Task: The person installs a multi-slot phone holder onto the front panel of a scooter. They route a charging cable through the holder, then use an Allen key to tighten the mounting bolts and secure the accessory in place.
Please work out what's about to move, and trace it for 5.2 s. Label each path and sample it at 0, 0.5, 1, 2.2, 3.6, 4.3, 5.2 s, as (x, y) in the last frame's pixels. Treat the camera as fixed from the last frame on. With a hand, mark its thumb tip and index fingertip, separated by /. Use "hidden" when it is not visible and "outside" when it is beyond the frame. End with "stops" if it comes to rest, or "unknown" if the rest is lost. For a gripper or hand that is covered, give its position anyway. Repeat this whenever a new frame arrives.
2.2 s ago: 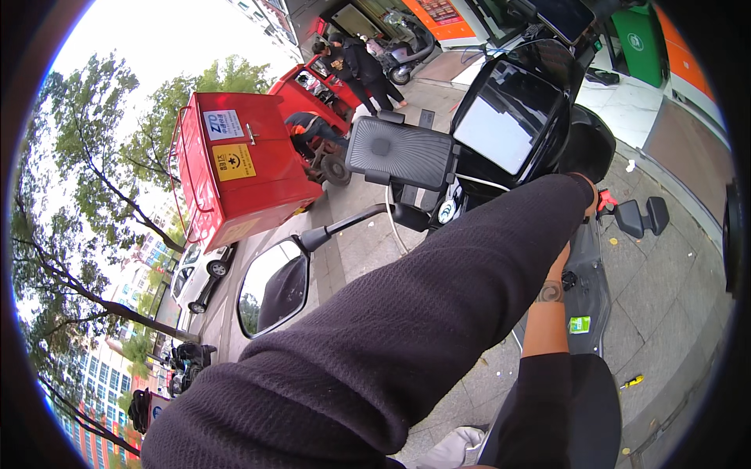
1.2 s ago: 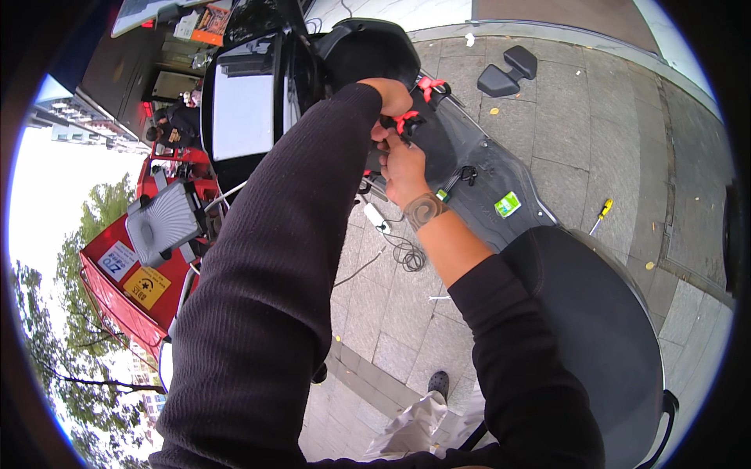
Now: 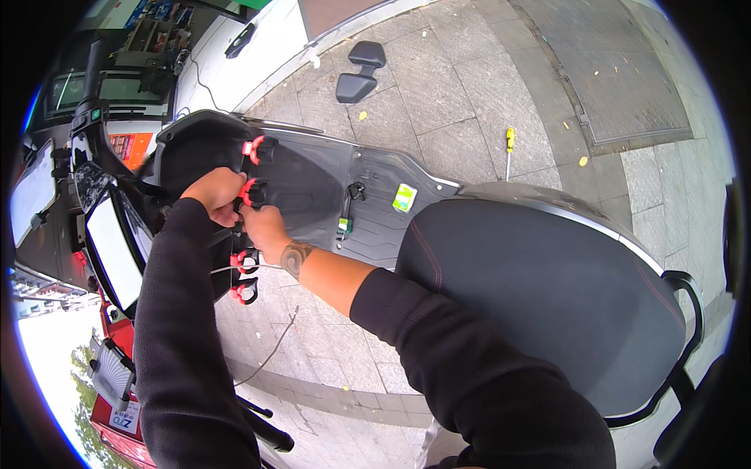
left hand: (243, 173)/(235, 200) (244, 172)/(239, 204) (247, 171)/(241, 204) (247, 170)/(239, 202) (244, 174)/(241, 199) (237, 183)/(238, 202) (237, 188)/(239, 206)

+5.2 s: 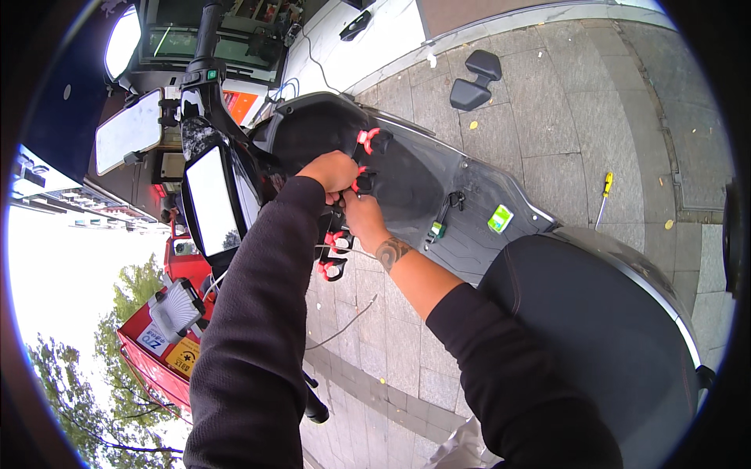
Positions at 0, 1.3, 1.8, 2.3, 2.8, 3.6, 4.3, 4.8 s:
black multi-slot holder bar with red clips: (344, 208) (343, 210) (354, 202) (367, 193) (367, 193) (375, 203) (380, 167) (393, 167)
left hand: (346, 171)/(345, 188) (349, 170)/(347, 188) (281, 262)/(309, 222) (275, 433)/(286, 431) (343, 327)/(352, 319) (344, 215)/(364, 193) (351, 182)/(354, 169) (364, 186)/(351, 179)
right hand: (346, 192)/(342, 207) (342, 189)/(340, 203) (383, 188)/(391, 202) (437, 320)/(448, 328) (470, 410)/(480, 415) (381, 331)/(390, 326) (384, 195)/(390, 177) (398, 185)/(398, 165)

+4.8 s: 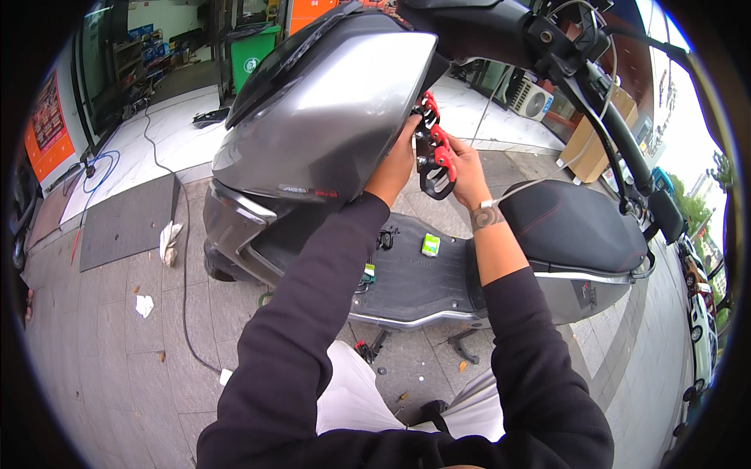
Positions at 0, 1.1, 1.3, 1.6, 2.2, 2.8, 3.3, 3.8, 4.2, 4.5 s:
black multi-slot holder bar with red clips: (432, 131) (417, 119) (411, 116) (398, 107) (395, 109) (404, 112) (406, 121) (405, 126) (414, 127) (421, 124)
silver Allen key: hidden (442, 132) (430, 130) (418, 123) (417, 126) (422, 127) (423, 131) (423, 135) (427, 150) (442, 148)
left hand: (408, 135)/(417, 115) (407, 130)/(402, 100) (402, 125)/(405, 95) (383, 122)/(398, 95) (397, 128)/(379, 106) (398, 123)/(394, 90) (404, 125)/(390, 99) (402, 130)/(400, 117) (407, 136)/(408, 118) (412, 137)/(411, 120)
right hand: (439, 143)/(430, 134) (446, 141)/(435, 135) (437, 134)/(427, 130) (425, 131)/(417, 126) (426, 135)/(420, 129) (429, 134)/(423, 130) (440, 141)/(438, 139) (441, 130)/(428, 127) (433, 139)/(422, 155) (434, 158)/(439, 137)

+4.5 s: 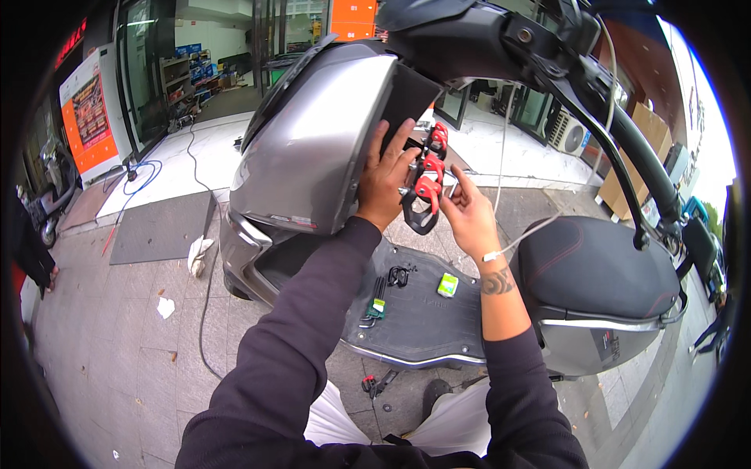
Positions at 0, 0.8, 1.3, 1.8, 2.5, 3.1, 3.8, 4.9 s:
silver Allen key: (451, 182) (462, 171) (447, 169) (430, 167) (449, 183) stops
right hand: (441, 192)/(449, 170) (450, 176)/(463, 166) (449, 176)/(455, 191) (440, 168)/(434, 206) (448, 198)/(453, 169) (446, 190)/(452, 171) (450, 188)/(441, 169) (454, 187)/(440, 172)

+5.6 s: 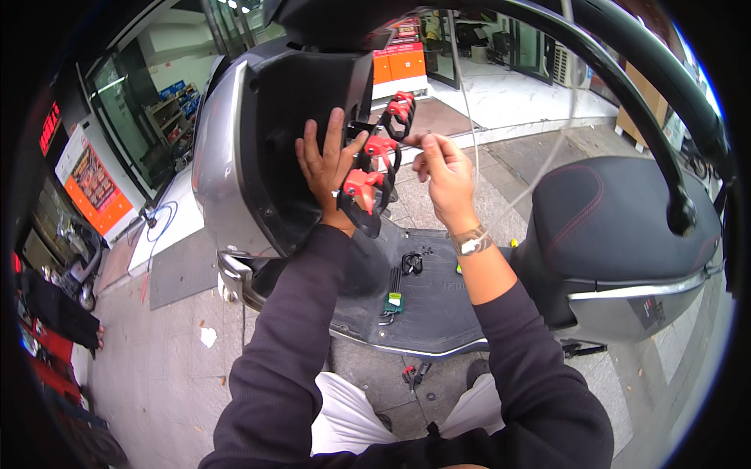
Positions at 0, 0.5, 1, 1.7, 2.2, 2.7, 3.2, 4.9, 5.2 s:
black multi-slot holder bar with red clips: (383, 138) (416, 138) (362, 133) stops
silver Allen key: (411, 145) (406, 137) (401, 129) (387, 127) (392, 131) stops
left hand: (370, 154)/(366, 135) (341, 198)/(356, 155) (364, 117)/(355, 109) (353, 127)/(373, 109) (348, 126)/(358, 124) (353, 126)/(367, 125) (365, 134)/(368, 123) stops
right hand: (426, 138)/(413, 138) (418, 138)/(410, 139) (420, 126)/(413, 124) (410, 124)/(402, 122) (408, 126)/(402, 124) (411, 124)/(405, 125) (404, 132)/(402, 126) (397, 141)/(402, 130) (398, 155)/(402, 132)

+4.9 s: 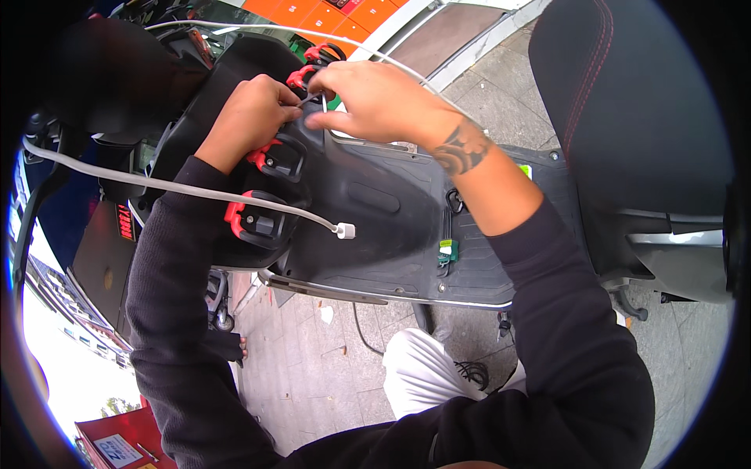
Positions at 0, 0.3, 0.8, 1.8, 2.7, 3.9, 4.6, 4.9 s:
left hand: (296, 113)/(294, 101) (295, 116)/(294, 104) (292, 117)/(292, 104) (292, 113)/(291, 103) (278, 108)/(289, 105) (289, 113)/(288, 102) (314, 100)/(283, 106) (313, 99)/(280, 104)
right hand: (314, 111)/(327, 89) (326, 122)/(320, 95) (318, 118)/(322, 101) (304, 89)/(306, 96) (307, 115)/(312, 112) (322, 113)/(324, 103) (330, 109)/(325, 113) (325, 113)/(326, 116)

